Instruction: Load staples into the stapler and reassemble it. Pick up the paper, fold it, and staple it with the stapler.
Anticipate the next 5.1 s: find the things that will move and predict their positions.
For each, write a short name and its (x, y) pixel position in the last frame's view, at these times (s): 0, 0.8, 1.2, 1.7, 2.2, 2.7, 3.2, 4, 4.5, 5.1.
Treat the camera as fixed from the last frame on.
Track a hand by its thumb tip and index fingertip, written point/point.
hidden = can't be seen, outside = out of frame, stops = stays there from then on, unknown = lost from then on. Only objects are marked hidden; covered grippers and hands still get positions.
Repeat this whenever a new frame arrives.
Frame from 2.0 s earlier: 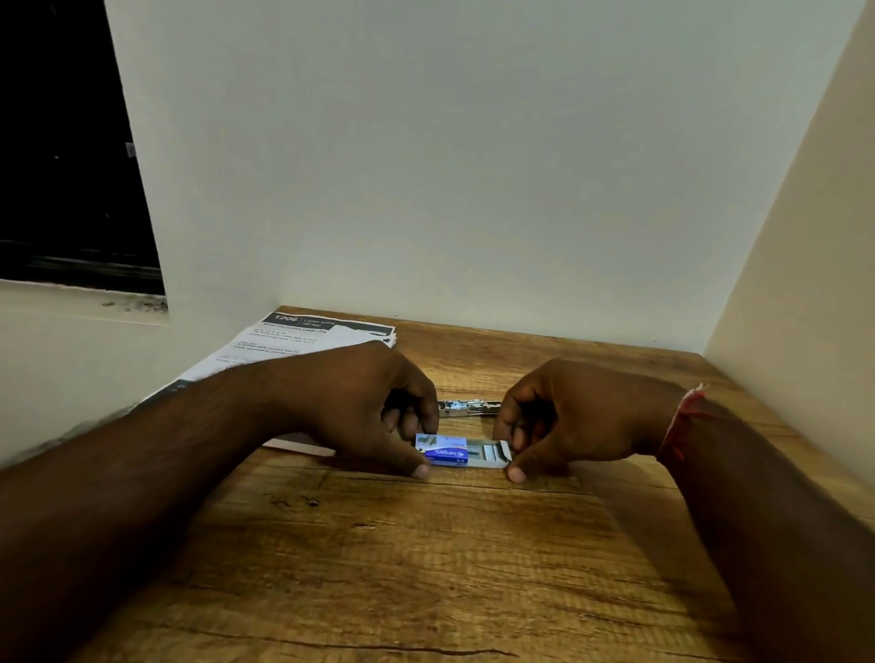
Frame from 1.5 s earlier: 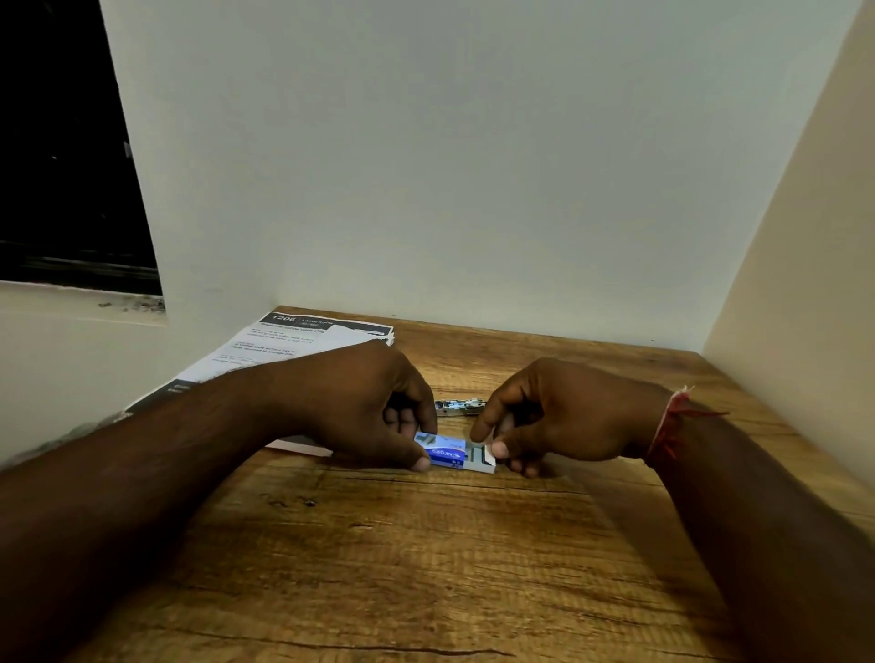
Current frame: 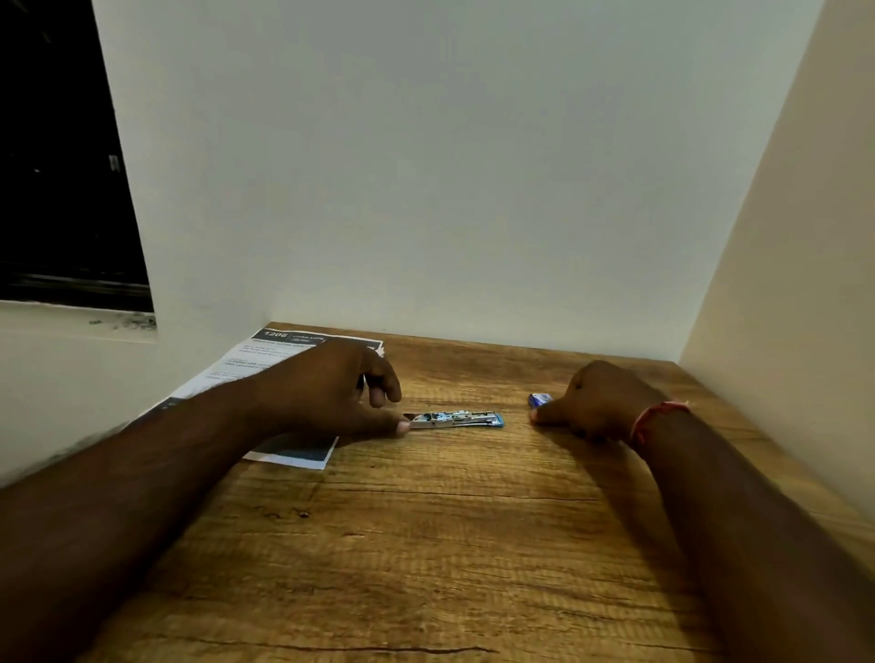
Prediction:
blue and metal stapler: (451, 420) (435, 424) (439, 400) (442, 385) (439, 388) (451, 388) (478, 411) (491, 420) stops
small white paper: (335, 352) (335, 352) (335, 352) (335, 352) (335, 352) (332, 362) (329, 369) (416, 309) (438, 307) (444, 325)
left hand: (407, 426)/(394, 403) (389, 426)/(379, 415) (420, 388)/(405, 376) (434, 398)/(428, 390) (425, 398)/(428, 391) (420, 374)/(405, 363) (354, 381)/(278, 383) (377, 294)/(382, 311) (400, 312)/(384, 289) (409, 340)/(417, 311)
right hand: (528, 417)/(569, 419) (485, 431)/(488, 422) (476, 392)/(476, 379) (452, 394)/(442, 371) (447, 397)/(436, 379) (458, 382)/(448, 367) (464, 401)/(458, 381) (473, 343)/(490, 340) (481, 347)/(484, 332) (484, 344)/(484, 319)

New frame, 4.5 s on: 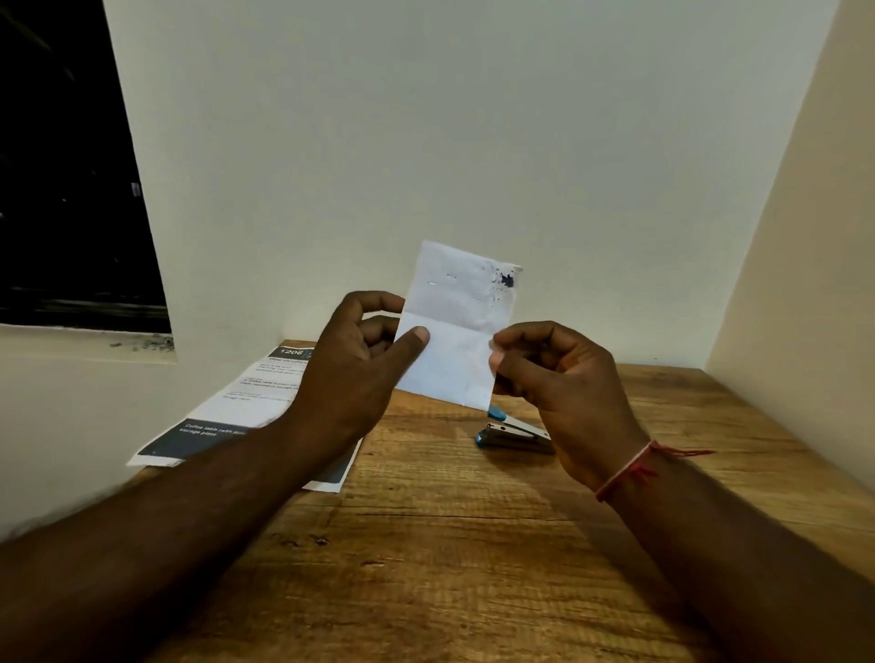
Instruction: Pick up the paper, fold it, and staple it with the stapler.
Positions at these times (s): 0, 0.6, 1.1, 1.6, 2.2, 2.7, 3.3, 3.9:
small white paper: (455, 325) (462, 344) (466, 352) (466, 350) (475, 371) (491, 409) (464, 399) (452, 410)
left hand: (417, 331)/(400, 309) (427, 359)/(434, 329) (434, 362)/(438, 337) (428, 350)/(422, 306) (419, 364)/(431, 347) (430, 400)/(456, 391) (438, 404)/(450, 384) (451, 424)/(462, 389)
right hand: (501, 364)/(502, 349) (503, 361)/(502, 335) (506, 360)/(505, 337) (504, 361)/(508, 326) (512, 372)/(501, 357) (512, 383)/(502, 382) (491, 394)/(487, 370) (483, 394)/(483, 381)

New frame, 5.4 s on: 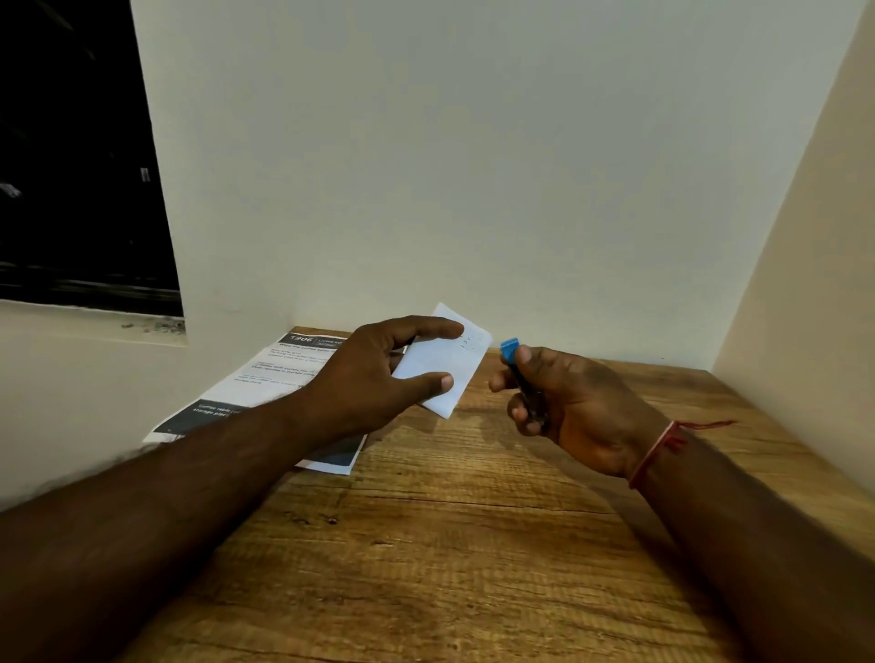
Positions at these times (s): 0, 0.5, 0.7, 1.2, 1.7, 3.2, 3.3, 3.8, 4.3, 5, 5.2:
blue and metal stapler: (521, 375) (517, 383) (505, 399) (508, 401) (507, 402) (513, 382) (513, 383) (514, 373) (499, 389) (496, 394) (493, 396)
left hand: (448, 381)/(456, 330) (449, 383)/(459, 332) (450, 383)/(460, 333) (452, 388)/(466, 338) (454, 386)/(469, 333) (457, 395)/(476, 339) (456, 396)/(475, 339) (463, 391)/(479, 333) stops
right hand: (517, 354)/(495, 367) (517, 353)/(491, 375) (492, 377)/(478, 388) (499, 382)/(480, 387) (504, 391)/(484, 378) (512, 378)/(493, 365) (511, 378)/(492, 366) (515, 369)/(498, 361) (498, 386)/(480, 378) (493, 387)/(479, 384) (491, 391)/(477, 386)

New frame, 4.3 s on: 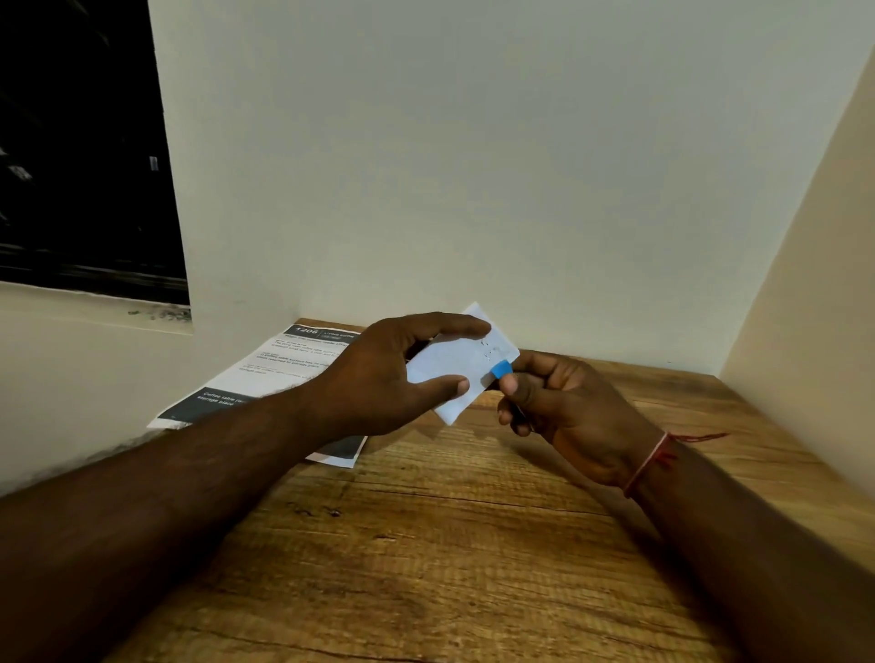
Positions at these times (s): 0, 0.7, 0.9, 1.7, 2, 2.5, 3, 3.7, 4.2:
blue and metal stapler: (510, 387) (507, 391) (504, 394) (506, 387) (511, 380) (500, 428) (504, 435) stops
small white paper: (462, 362) (465, 361) (463, 363) (467, 361) (456, 351) (440, 349) (451, 352) (473, 357) (478, 359)
left hand: (463, 381)/(480, 326) (466, 381)/(484, 325) (467, 384)/(485, 325) (471, 384)/(487, 325) (451, 358)/(465, 318) (429, 328)/(438, 326) (436, 343)/(451, 331) (445, 364)/(461, 350) (470, 368)/(469, 348)
right hand: (507, 384)/(489, 376) (502, 385)/(488, 381) (500, 389)/(485, 384) (505, 380)/(488, 374) (508, 380)/(495, 368) (473, 440)/(478, 403) (464, 402)/(468, 378) (507, 363)/(493, 362) (506, 362)/(495, 374)

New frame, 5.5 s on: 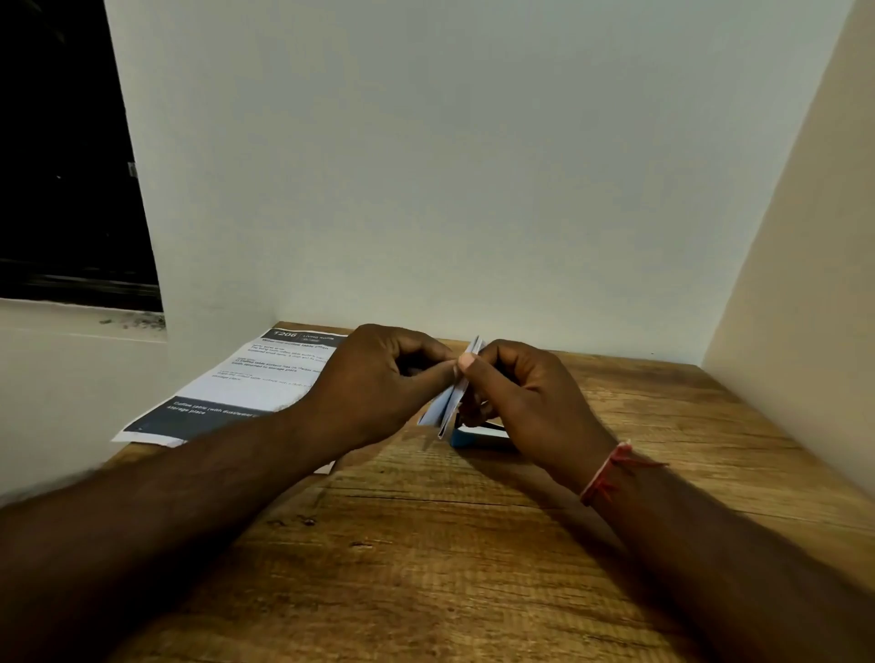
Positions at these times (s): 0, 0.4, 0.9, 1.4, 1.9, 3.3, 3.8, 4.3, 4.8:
blue and metal stapler: (480, 436) (480, 436) (480, 436) (480, 436) (480, 436) (479, 430) (476, 392) stops
small white paper: (453, 391) (447, 386) (447, 393) (445, 398) (442, 398) (427, 333) (430, 330) (448, 340) (452, 338)
left hand: (453, 364)/(461, 366) (449, 355)/(456, 361) (452, 348)/(453, 358) (459, 354)/(455, 368) (457, 352)/(455, 362) (422, 349)/(412, 292) (425, 358)/(425, 326) (437, 376)/(438, 336) (442, 379)/(447, 334)
right hand: (469, 357)/(467, 388) (472, 361)/(470, 387) (467, 368)/(468, 394) (478, 352)/(472, 377) (466, 357)/(463, 374) (457, 445)/(467, 418) (473, 376)/(454, 375) (470, 385)/(454, 369) (470, 388)/(456, 368)

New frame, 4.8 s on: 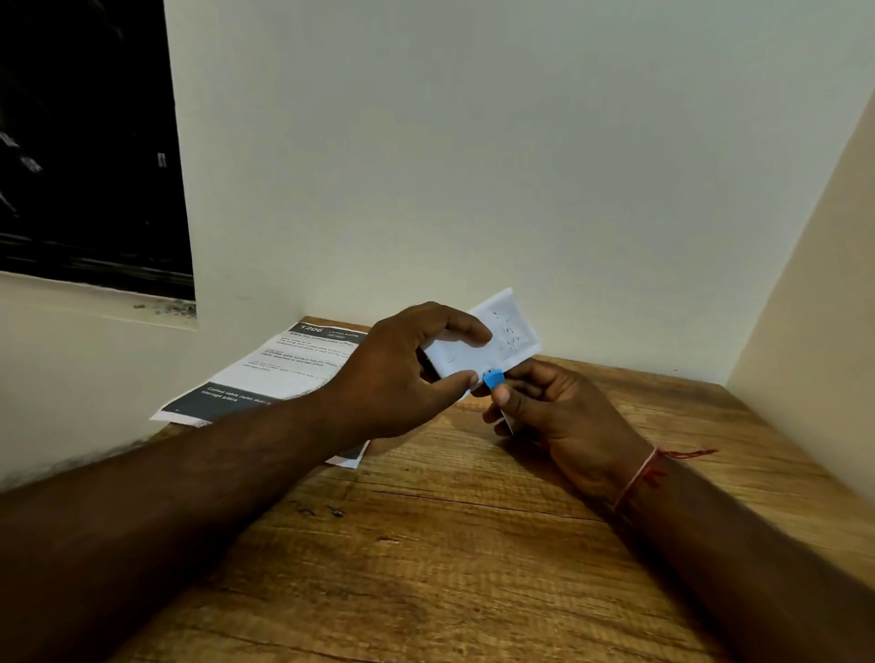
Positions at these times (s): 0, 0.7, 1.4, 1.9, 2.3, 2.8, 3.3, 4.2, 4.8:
blue and metal stapler: (502, 399) (506, 398) (503, 401) (512, 383) (510, 388) (497, 401) (501, 396) (501, 433) (503, 442)
small white paper: (484, 342) (485, 344) (486, 345) (493, 336) (492, 340) (498, 333) (500, 333) (469, 322) (479, 329)
left hand: (472, 382)/(480, 338) (474, 386)/(481, 339) (474, 385)/(481, 338) (465, 361)/(481, 332) (462, 358)/(477, 337) (462, 354)/(479, 330) (465, 358)/(484, 332) (453, 350)/(460, 313) (459, 349)/(470, 324)
right hand: (500, 392)/(485, 372) (503, 388)/(488, 369) (501, 395)/(485, 376) (508, 375)/(497, 372) (513, 379)/(497, 379) (496, 397)/(479, 377) (503, 391)/(485, 379) (481, 456)/(475, 418) (484, 386)/(479, 372)

